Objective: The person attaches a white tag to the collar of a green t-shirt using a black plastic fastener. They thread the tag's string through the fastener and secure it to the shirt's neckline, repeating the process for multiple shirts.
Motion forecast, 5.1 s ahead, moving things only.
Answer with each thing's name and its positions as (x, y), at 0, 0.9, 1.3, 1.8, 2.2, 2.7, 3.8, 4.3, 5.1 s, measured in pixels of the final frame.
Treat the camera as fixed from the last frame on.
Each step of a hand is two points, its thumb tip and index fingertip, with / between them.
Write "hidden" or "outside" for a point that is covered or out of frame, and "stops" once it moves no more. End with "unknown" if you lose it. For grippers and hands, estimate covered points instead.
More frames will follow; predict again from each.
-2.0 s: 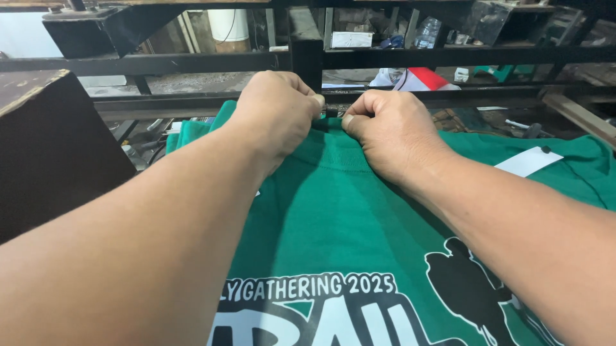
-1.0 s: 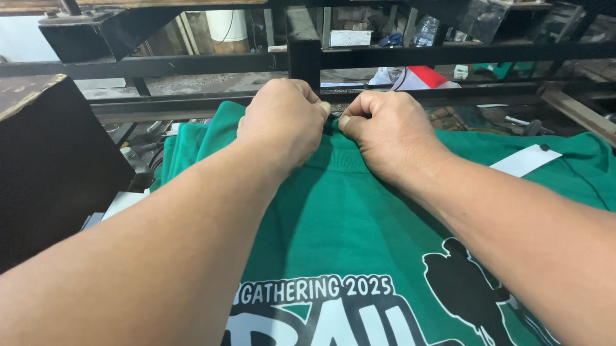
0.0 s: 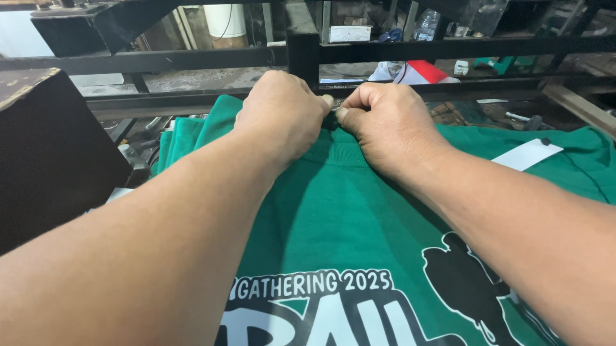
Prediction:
black string fastener: (335, 108) (334, 104) (332, 107) (330, 107) (332, 107) (331, 104) (344, 118) (343, 118) (347, 113)
left hand: (314, 100)/(310, 109) (311, 96)/(307, 104) (305, 86)/(308, 95) (306, 109)/(312, 114) (313, 105)/(317, 110) (311, 98)/(318, 103) (309, 120)/(316, 122) (308, 115)/(314, 104) (315, 108)/(315, 105)
right hand: (347, 109)/(339, 119) (351, 105)/(341, 105) (347, 111)/(337, 118) (347, 110)/(338, 117) (350, 113)/(338, 116) (345, 105)/(339, 111) (359, 106)/(355, 114) stops

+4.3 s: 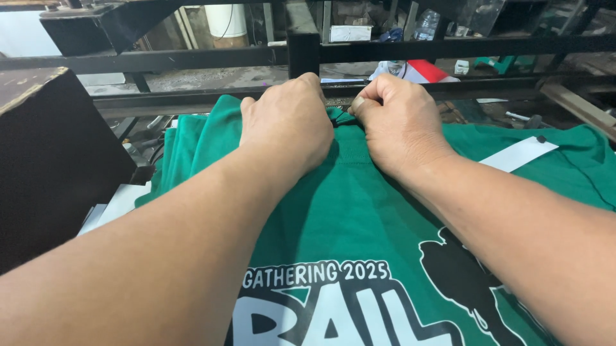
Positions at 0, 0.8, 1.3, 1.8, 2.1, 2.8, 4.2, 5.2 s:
green printed t-shirt: (329, 244) (331, 244) (339, 246) (339, 246) (339, 246) (339, 246) (335, 295) (333, 279)
black string fastener: (342, 116) (344, 112) (338, 111) (372, 108) (401, 120) (429, 135) (385, 164) (385, 164)
left hand: (307, 114)/(314, 103) (314, 107)/(315, 104) (283, 100)/(297, 100) (314, 124)/(275, 104) (382, 133)/(342, 103) (454, 209)/(432, 126) outside outside
right hand: (361, 103)/(355, 113) (361, 104)/(354, 113) (362, 107)/(360, 116) (437, 100)/(426, 108) (466, 126)/(453, 133) (462, 137)/(457, 149) (560, 335)/outside (475, 160)/(456, 182)

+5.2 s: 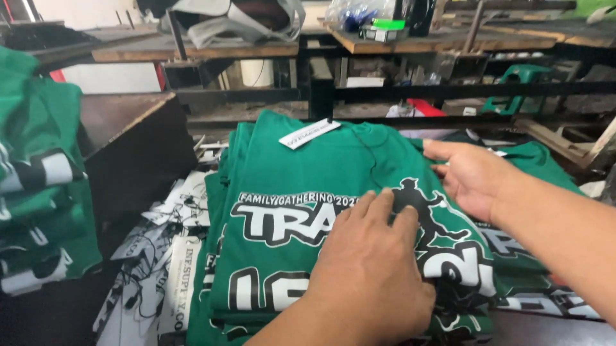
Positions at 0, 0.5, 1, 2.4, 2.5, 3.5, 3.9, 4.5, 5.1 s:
green printed t-shirt: (332, 211) (331, 215) (328, 214) (333, 207) (328, 208) (328, 203) (333, 202) (313, 187) (391, 180)
white hang tag: (309, 134) (309, 134) (309, 134) (309, 134) (309, 134) (308, 133) (314, 134) (312, 136) (347, 128)
black string fastener: (368, 152) (368, 152) (368, 152) (368, 152) (368, 152) (366, 153) (370, 153) (388, 147) (407, 141)
left hand: (424, 286)/(407, 226) (455, 299)/(415, 208) (440, 281)/(413, 229) (433, 261)/(412, 216) (438, 248)/(412, 217) (423, 223)/(411, 198) (432, 237)/(419, 213) (394, 176)/(383, 202) (486, 182)/(471, 203)
right hand: (422, 145)/(413, 160) (412, 151)/(406, 161) (411, 154)/(415, 149) (402, 160)/(421, 147) (400, 156)/(406, 151) (400, 118)/(397, 130) (393, 132)/(395, 127) (387, 127)/(385, 139) (430, 117)/(432, 83)

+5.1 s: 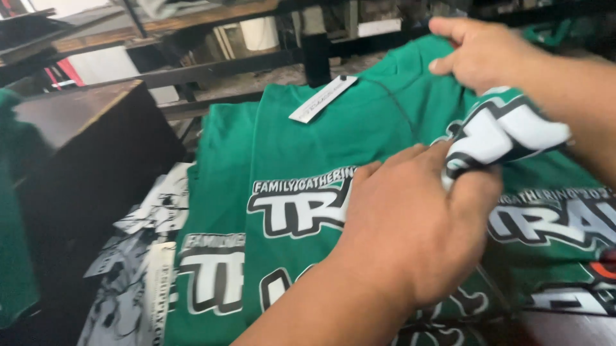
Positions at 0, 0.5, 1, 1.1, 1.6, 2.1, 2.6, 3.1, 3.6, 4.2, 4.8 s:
green printed t-shirt: (371, 163) outside outside outside (389, 110) stops
white hang tag: (322, 98) (476, 76) (498, 86) (494, 87) (482, 90) stops
black string fastener: (398, 106) (571, 77) (583, 92) (572, 89) (473, 108) stops
left hand: (483, 168)/(471, 189) outside outside outside (503, 159)/(461, 134) (530, 143)/(496, 130) (315, 116)/(297, 96) (291, 126)/(284, 113) (220, 119)/(216, 99) (204, 170)/(177, 169) (185, 168)/(178, 174)
right hand: (431, 68)/(434, 22) (600, 30)/(584, 12) outside/(601, 37) (594, 93)/(592, 47) (596, 101)/(613, 77) (539, 90)/(541, 52) (344, 110)/(345, 85) (301, 120)/(299, 101) (303, 124)/(300, 104) stops

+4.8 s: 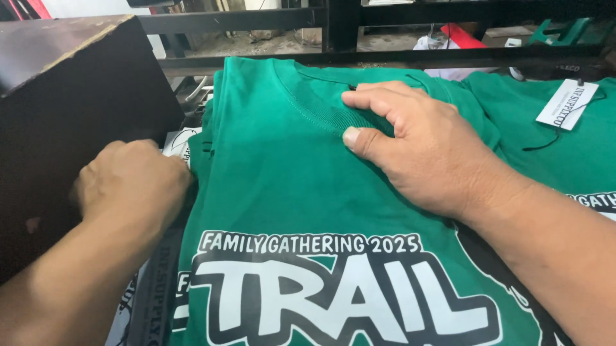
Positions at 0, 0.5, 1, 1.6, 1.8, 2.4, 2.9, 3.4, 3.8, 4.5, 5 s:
white hang tag: hidden (172, 124) (143, 83) (162, 96) (161, 103) (119, 107) (201, 48) (328, 58) (334, 90) (346, 100) (397, 110)
black string fastener: hidden hidden hidden hidden hidden (201, 163) (207, 121) (368, 83) (368, 95) (362, 76) (371, 82)
left hand: (168, 167)/(158, 171) (159, 136)/(145, 146) (127, 122)/(125, 125) (148, 140)/(141, 149) (143, 135)/(139, 149) (107, 143)/(120, 142) (173, 101)/(190, 97) (290, 70)/(293, 99) (306, 93)/(292, 81) (317, 120)/(311, 121) (356, 112)/(360, 116)
right hand: (353, 134)/(345, 101) (354, 136)/(344, 103) (352, 135)/(344, 103) (290, 94)/(282, 56) (227, 68)/(215, 45) (211, 151)/(214, 153) (228, 52)/(240, 75) (405, 66)/(402, 87) (407, 93)/(423, 98) (384, 69)/(373, 76) (384, 101)/(381, 92)

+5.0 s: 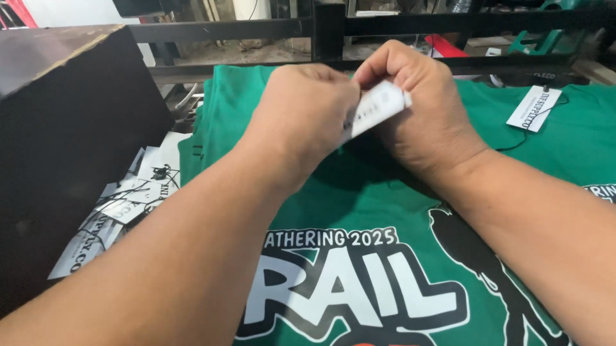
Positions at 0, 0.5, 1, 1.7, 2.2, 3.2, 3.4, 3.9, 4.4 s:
white hang tag: (373, 109) (349, 97) (306, 100) (282, 88) (311, 99) (272, 75) (250, 61) (191, 39) (339, 127)
black string fastener: (350, 83) (358, 89) (339, 84) (332, 85) (348, 83) (345, 87) (347, 87) (366, 90) (331, 86)
left hand: (336, 110)/(339, 114) (338, 76)/(335, 105) (318, 87)/(316, 98) (261, 70)/(284, 63) (292, 82)/(292, 94) (243, 41)/(252, 54) (220, 65)/(229, 54) (182, 63)/(175, 45) (317, 101)/(333, 100)
right hand: (362, 101)/(358, 92) (355, 107)/(348, 95) (360, 86)/(360, 79) (374, 68)/(375, 64) (377, 88)/(371, 76) (380, 86)/(374, 77) (382, 80)/(376, 76) (436, 61)/(434, 59) (341, 89)/(338, 106)

